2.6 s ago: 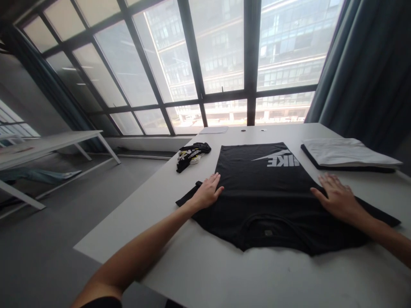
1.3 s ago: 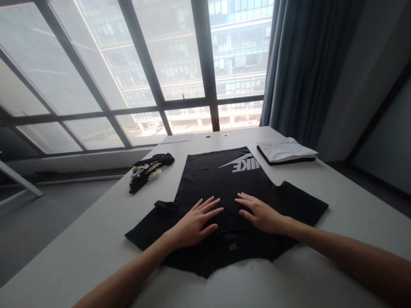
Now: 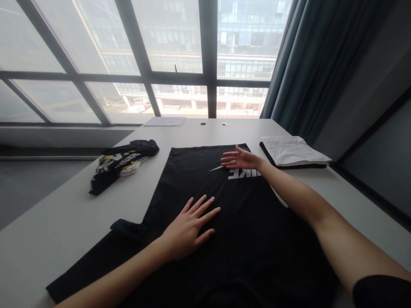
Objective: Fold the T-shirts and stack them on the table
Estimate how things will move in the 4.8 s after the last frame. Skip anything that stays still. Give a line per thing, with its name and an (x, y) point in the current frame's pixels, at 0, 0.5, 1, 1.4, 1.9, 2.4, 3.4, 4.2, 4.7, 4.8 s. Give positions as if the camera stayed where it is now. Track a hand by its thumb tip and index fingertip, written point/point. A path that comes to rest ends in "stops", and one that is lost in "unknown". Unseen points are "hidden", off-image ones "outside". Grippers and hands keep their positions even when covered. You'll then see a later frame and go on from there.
left hand: (214, 231)/(222, 209) (214, 231)/(222, 208) (217, 194)/(223, 185) (174, 153)/(177, 150) (176, 147)/(181, 145) (188, 151)/(196, 149) (166, 190)/(176, 186) (172, 210)/(174, 195) (186, 180)/(182, 170) (177, 177)/(171, 169)
right hand: (238, 145)/(229, 149) (235, 142)/(225, 148) (242, 141)/(231, 146) (241, 146)/(232, 149) (253, 138)/(243, 139) (244, 145)/(232, 148) (270, 172)/(256, 171) (248, 200)/(243, 188) (235, 196)/(232, 184) (236, 196)/(232, 184)

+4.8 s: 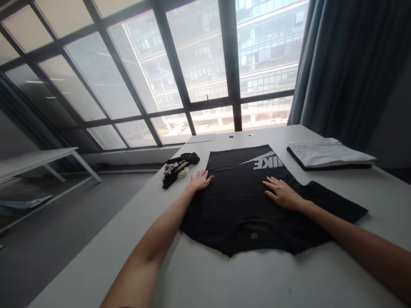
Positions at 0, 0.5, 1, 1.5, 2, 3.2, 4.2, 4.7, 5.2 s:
left hand: (216, 176)/(211, 171) (229, 182)/(225, 175) (226, 165)/(219, 162) (223, 172)/(220, 166) (315, 227)/(316, 210) (251, 223)/(259, 208) (254, 270)/(268, 239) (228, 218)/(236, 205) (199, 196)/(201, 191)
right hand: (266, 193)/(262, 183) (267, 189)/(264, 180) (270, 186)/(267, 178) (293, 175)/(286, 165) (315, 183)/(303, 175) (289, 242)/(272, 216) (293, 256)/(272, 225) (289, 242)/(274, 217) (289, 233)/(277, 210)

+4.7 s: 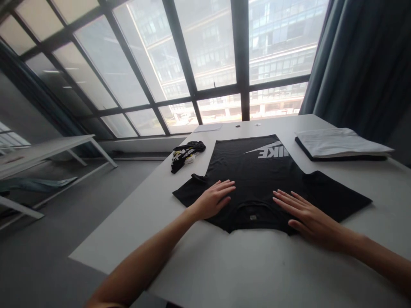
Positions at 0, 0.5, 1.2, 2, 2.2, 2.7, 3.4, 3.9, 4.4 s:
left hand: (229, 199)/(237, 187) (203, 180)/(205, 175) (194, 205)/(198, 192) (192, 190)/(194, 181) (184, 189)/(183, 182) (180, 197)/(173, 199) (212, 177)/(214, 179) (205, 181)/(208, 175) (212, 200)/(216, 186)
right hand: (285, 222)/(273, 199) (286, 215)/(277, 194) (199, 190)/(193, 183) (191, 225)/(191, 203) (194, 222)/(193, 205) (197, 213)/(195, 204) (218, 174)/(216, 174) (218, 181)/(215, 175) (217, 193)/(213, 184)

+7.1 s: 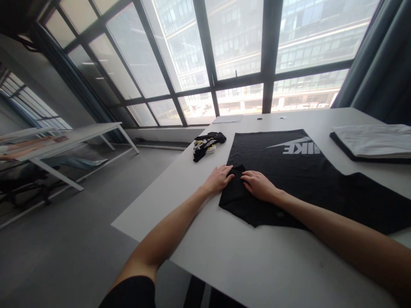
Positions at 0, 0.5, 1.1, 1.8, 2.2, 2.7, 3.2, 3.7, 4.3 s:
left hand: (233, 176)/(234, 167) (229, 167)/(231, 165) (222, 168)/(229, 166) (223, 170)/(228, 168) (228, 168)/(233, 161) (239, 175)/(244, 167) (241, 179)/(245, 169) (237, 178)/(243, 168) (244, 186)/(246, 174)
right hand: (244, 183)/(240, 180) (244, 183)/(240, 180) (244, 183)/(240, 180) (244, 183)/(240, 180) (244, 183)/(240, 180) (245, 183)/(240, 180) (249, 179)/(244, 176) (249, 179)/(244, 177) (247, 173)/(245, 174)

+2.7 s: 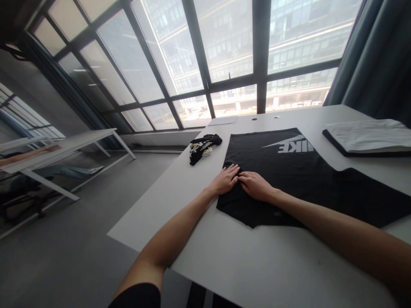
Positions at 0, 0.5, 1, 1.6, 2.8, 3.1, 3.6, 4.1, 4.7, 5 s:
left hand: (236, 177)/(241, 168) (238, 181)/(242, 170) (234, 180)/(240, 169) (241, 187)/(242, 175) (239, 180)/(240, 169) (239, 180)/(240, 169) (239, 179)/(240, 169) (239, 179)/(240, 169) (229, 175)/(231, 174) (228, 207)/(222, 207)
right hand: (241, 184)/(237, 182) (245, 180)/(241, 178) (246, 180)/(241, 178) (243, 174)/(241, 175) (245, 180)/(241, 178) stops

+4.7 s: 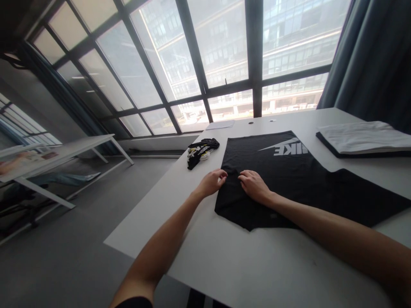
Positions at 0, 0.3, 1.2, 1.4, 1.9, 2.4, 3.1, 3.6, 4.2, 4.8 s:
black Nike T-shirt: (274, 180) (273, 180) (273, 179) (272, 179) (273, 180) (273, 180) (273, 180) (268, 179) (268, 179) (265, 176)
left hand: (226, 179)/(228, 177) (225, 211)/(219, 211) (231, 178)/(236, 173) (235, 185)/(237, 175) (230, 178)/(229, 170) (219, 175)/(221, 173) (225, 176)/(230, 170) (239, 185)/(240, 174) (247, 187)/(250, 175) (342, 190)/(336, 178)
right hand: (241, 182)/(238, 180) (241, 182)/(238, 182) (241, 183)/(239, 183) (242, 182)/(239, 181) (242, 183)/(239, 183) (242, 183)/(239, 183) (242, 180)/(238, 180) (262, 158)/(255, 158) (382, 174)/(373, 171) (380, 184)/(379, 185)

